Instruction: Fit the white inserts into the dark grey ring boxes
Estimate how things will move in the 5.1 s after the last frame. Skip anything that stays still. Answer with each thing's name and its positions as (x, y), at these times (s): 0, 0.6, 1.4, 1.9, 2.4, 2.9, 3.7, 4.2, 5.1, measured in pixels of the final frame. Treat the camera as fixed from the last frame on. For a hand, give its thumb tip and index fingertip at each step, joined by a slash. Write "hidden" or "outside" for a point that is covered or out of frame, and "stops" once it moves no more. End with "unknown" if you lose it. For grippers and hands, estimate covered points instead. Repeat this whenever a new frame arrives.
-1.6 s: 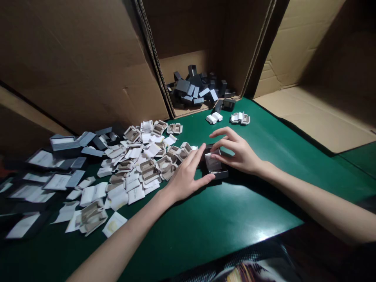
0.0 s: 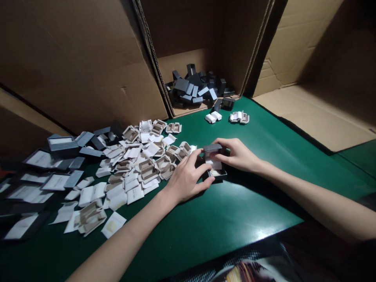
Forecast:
white folded ring insert: (240, 118) (240, 118) (240, 118) (240, 118) (235, 118) (231, 128) (234, 131) (235, 133) (223, 138)
left hand: (212, 177)/(211, 168) (213, 177)/(210, 166) (214, 178)/(212, 169) (213, 177)/(212, 162) (212, 175)/(206, 148) stops
right hand: (215, 155)/(211, 152) (215, 166)/(209, 153) (209, 154)/(211, 153) (211, 153)/(208, 150) (232, 125)/(229, 120) (230, 130)/(231, 129) (234, 130)/(231, 121) (238, 125)/(234, 121) (228, 138)/(224, 132)

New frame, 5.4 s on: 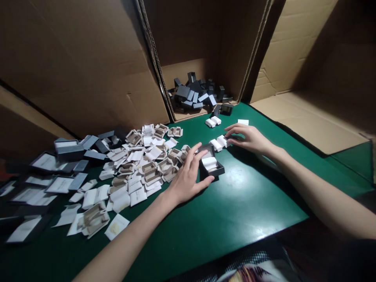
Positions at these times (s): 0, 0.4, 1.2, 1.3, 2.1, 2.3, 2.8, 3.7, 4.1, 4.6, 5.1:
dark grey ring box: (211, 164) (211, 163) (204, 155) (204, 156) (204, 155) (204, 155) (204, 155) (200, 156) stops
white lid liner: (209, 161) (209, 161) (202, 155) hidden hidden hidden hidden hidden hidden hidden hidden
white folded ring insert: (220, 143) (220, 142) (221, 145) (215, 152) (206, 158) (205, 158) (205, 157) (200, 158) (201, 158) (204, 157) (204, 158)
left hand: (213, 177)/(210, 152) (212, 177)/(210, 153) (204, 169)/(202, 146) (204, 170)/(204, 147) (203, 170)/(205, 149) (202, 170)/(206, 148) (203, 169)/(205, 148) (202, 168)/(200, 151) (201, 167)/(198, 151) (199, 166)/(201, 163) (200, 166)/(201, 170)
right hand: (228, 140)/(226, 139) (220, 147)/(219, 140) (224, 152)/(220, 145) (222, 156)/(217, 153) (211, 167)/(206, 163) (211, 167)/(206, 166) (213, 163)/(202, 164) (211, 162)/(210, 164) (210, 163)/(208, 165) (208, 163)/(209, 166) (208, 163)/(212, 168)

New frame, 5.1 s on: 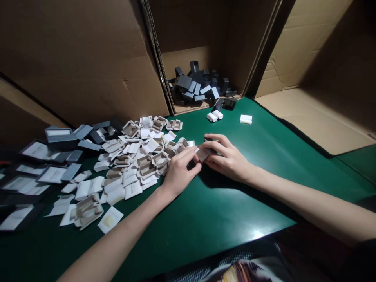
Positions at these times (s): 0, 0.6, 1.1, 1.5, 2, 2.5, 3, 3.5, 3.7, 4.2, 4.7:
dark grey ring box: (200, 154) (204, 148) (206, 143) (216, 125) (215, 124) (214, 126) (219, 128) (227, 132) (228, 134) (231, 137) (230, 143)
white lid liner: hidden (215, 139) (220, 125) (220, 113) (220, 114) (222, 118) (223, 119) (219, 129) (219, 131) (219, 135) (220, 137)
white folded ring insert: (203, 154) (202, 153) (208, 150) (216, 135) (215, 134) (213, 135) (216, 135) (224, 140) (226, 140) (227, 144) (228, 149)
left hand: (198, 162)/(199, 165) (201, 163)/(206, 161) (203, 162)/(209, 152) (215, 141)/(215, 138) (216, 144)/(216, 135) (213, 144)/(215, 137) (215, 144)/(219, 135) (222, 147)/(223, 136) (225, 149)/(226, 137) (223, 137)/(219, 127) (220, 143)/(217, 131)
right hand: (207, 158)/(210, 164) (222, 147)/(216, 148) (226, 126)/(222, 130) (222, 120)/(220, 121) (224, 118)/(222, 120) (227, 119)/(226, 112) (229, 118)/(230, 115) (224, 129)/(220, 127) (223, 128)/(220, 127) (221, 133)/(217, 127) (222, 138)/(222, 129)

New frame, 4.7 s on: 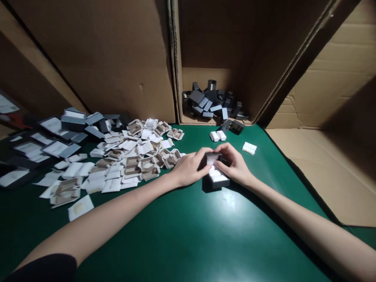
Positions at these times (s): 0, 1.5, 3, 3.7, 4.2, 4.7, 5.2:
dark grey ring box: (217, 172) (63, 105) (72, 125) stops
white folded ring insert: (218, 175) (81, 105) hidden hidden hidden hidden hidden
dark grey ring box: (236, 128) (236, 128) (236, 128) (239, 149) (233, 157) (233, 157) (230, 160)
white folded ring insert: hidden (190, 167) (190, 167) (190, 167) (191, 168) (191, 152) (191, 148)
left hand: (212, 166)/(213, 153) (71, 107)/(64, 102) (138, 151)/(139, 146) (168, 150)/(177, 142) (196, 162)/(199, 148) (181, 150)/(195, 136) (189, 164)/(195, 165)
right hand: (215, 162)/(217, 153) (210, 170)/(209, 164) (237, 144)/(238, 134) (247, 140)/(241, 133) (231, 147)/(238, 146) (229, 148)/(230, 145) (230, 149)/(232, 144)

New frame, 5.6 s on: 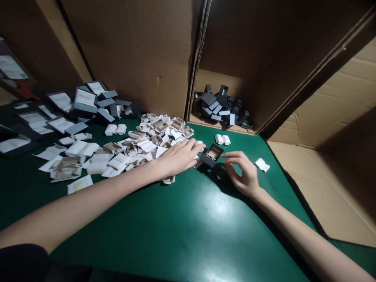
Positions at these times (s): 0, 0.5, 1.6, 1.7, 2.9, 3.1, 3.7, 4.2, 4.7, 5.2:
dark grey ring box: (212, 156) (212, 162) (213, 159) (212, 159) (212, 163) stops
white lid liner: (199, 163) (197, 159) (214, 159) (214, 159) (211, 164) (212, 164) (211, 165) (213, 163) (211, 166) (210, 165)
left hand: (194, 159)/(204, 149) (194, 149)/(206, 134) (206, 168)/(217, 149) (206, 171)/(218, 147) (211, 180)/(216, 147) stops
right hand: (227, 166)/(223, 165) (219, 172)/(216, 171) (227, 167)/(216, 166) (227, 166)/(216, 165) (225, 170)/(212, 169) (225, 168)/(212, 170) (224, 168)/(212, 169) stops

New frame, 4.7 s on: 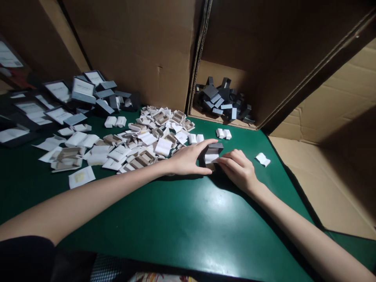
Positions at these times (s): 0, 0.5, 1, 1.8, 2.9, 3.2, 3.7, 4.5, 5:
dark grey ring box: (213, 157) (212, 156) (212, 155) (212, 158) (209, 154) (205, 149) (208, 150) (211, 154) (211, 158)
white lid liner: (211, 158) (211, 158) (209, 156) (209, 158) (207, 151) (204, 147) (206, 150) hidden hidden
white folded ring insert: (224, 134) (224, 134) (224, 134) (224, 134) (227, 143) (225, 146) (219, 156) (212, 160) (211, 164)
left hand: (213, 173)/(219, 141) (212, 173)/(219, 141) (211, 172)/(218, 141) (208, 174)/(219, 145) (207, 168)/(215, 139) (204, 162)/(211, 135) (208, 166)/(213, 136) (209, 169)/(217, 139) (208, 154)/(208, 146)
right hand: (221, 163)/(215, 162) (223, 163)/(212, 163) (219, 163)/(210, 162) (219, 167)/(210, 166) (226, 146)/(228, 144) (224, 150)/(226, 146) (220, 163)/(217, 154) (215, 167)/(210, 157) (212, 172)/(210, 163)

